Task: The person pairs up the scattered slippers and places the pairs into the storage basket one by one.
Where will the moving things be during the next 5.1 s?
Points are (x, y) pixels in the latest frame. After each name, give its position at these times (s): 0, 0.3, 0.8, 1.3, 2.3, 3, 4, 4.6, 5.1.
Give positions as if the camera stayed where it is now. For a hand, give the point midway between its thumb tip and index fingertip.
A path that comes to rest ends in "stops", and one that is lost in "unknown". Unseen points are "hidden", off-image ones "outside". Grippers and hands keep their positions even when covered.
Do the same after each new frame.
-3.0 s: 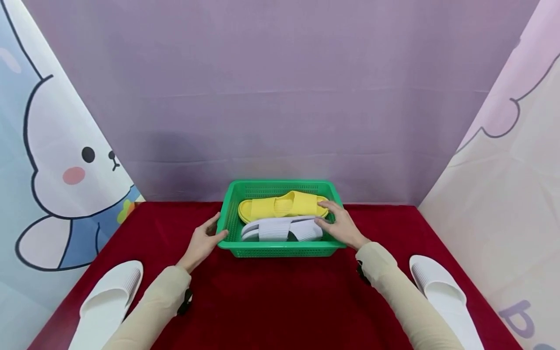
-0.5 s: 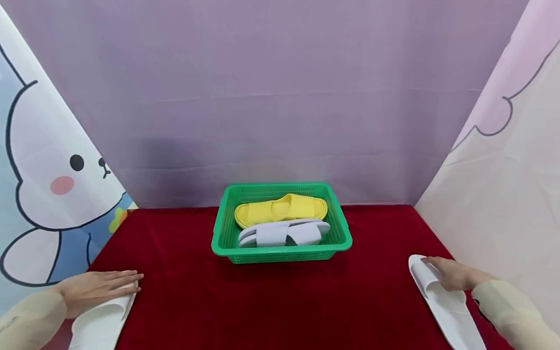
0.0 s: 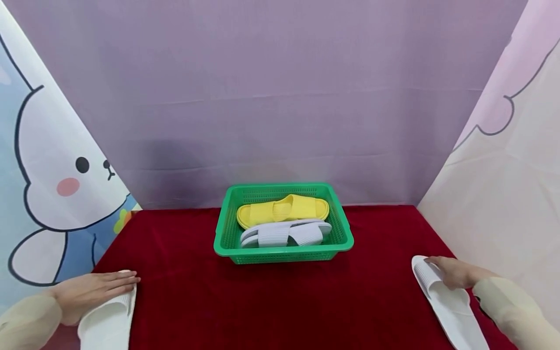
white slipper: (109, 316) (120, 309) (133, 309) (139, 308) (144, 294) (159, 248) (177, 243) (164, 238) (152, 234)
white slipper: (448, 302) (449, 303) (447, 303) (445, 301) (429, 291) (398, 253) (393, 261) stops
left hand: (114, 303) (119, 294) (121, 298) (129, 303) (126, 297) (124, 259) (197, 266) (175, 253) (150, 241)
right hand: (435, 271) (439, 272) (439, 272) (438, 272) (427, 264) (413, 234) (406, 241) stops

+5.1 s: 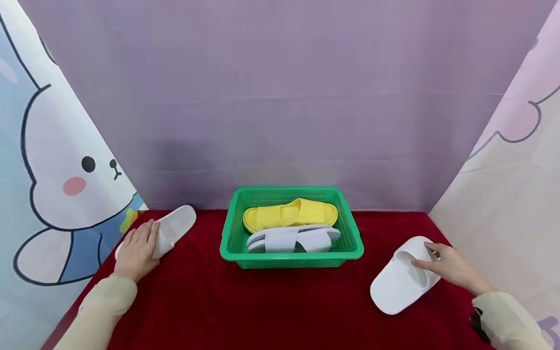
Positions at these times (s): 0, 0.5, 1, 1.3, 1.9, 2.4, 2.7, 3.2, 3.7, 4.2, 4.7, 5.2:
white slipper: (158, 235) (161, 235) (163, 235) (163, 234) (163, 234) (159, 234) (157, 233) (165, 222) (179, 214) (201, 210) (230, 213) (247, 218)
white slipper: (406, 275) (404, 272) (402, 270) (402, 270) (404, 271) (406, 268) (408, 266) (412, 260) (417, 249) (422, 235) (416, 228) (407, 221)
left hand: (155, 242) (150, 242) (148, 243) (147, 245) (146, 244) (143, 243) (141, 241) (144, 229) (157, 221) (176, 216) (203, 219) (220, 221)
right hand: (418, 255) (418, 252) (418, 253) (418, 253) (420, 254) (423, 253) (426, 250) (429, 247) (439, 237) (449, 226) (440, 219) (430, 210)

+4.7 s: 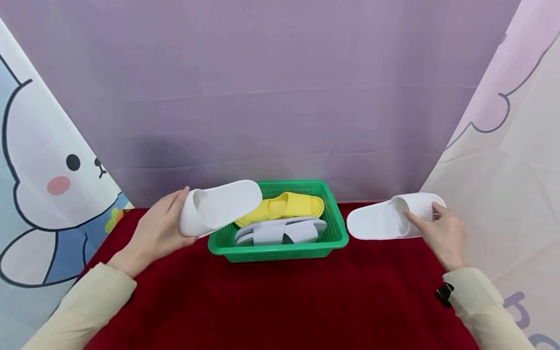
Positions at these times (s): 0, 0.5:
white slipper: (216, 208) (233, 212)
left hand: (190, 214) (207, 216)
right hand: (419, 208) (409, 200)

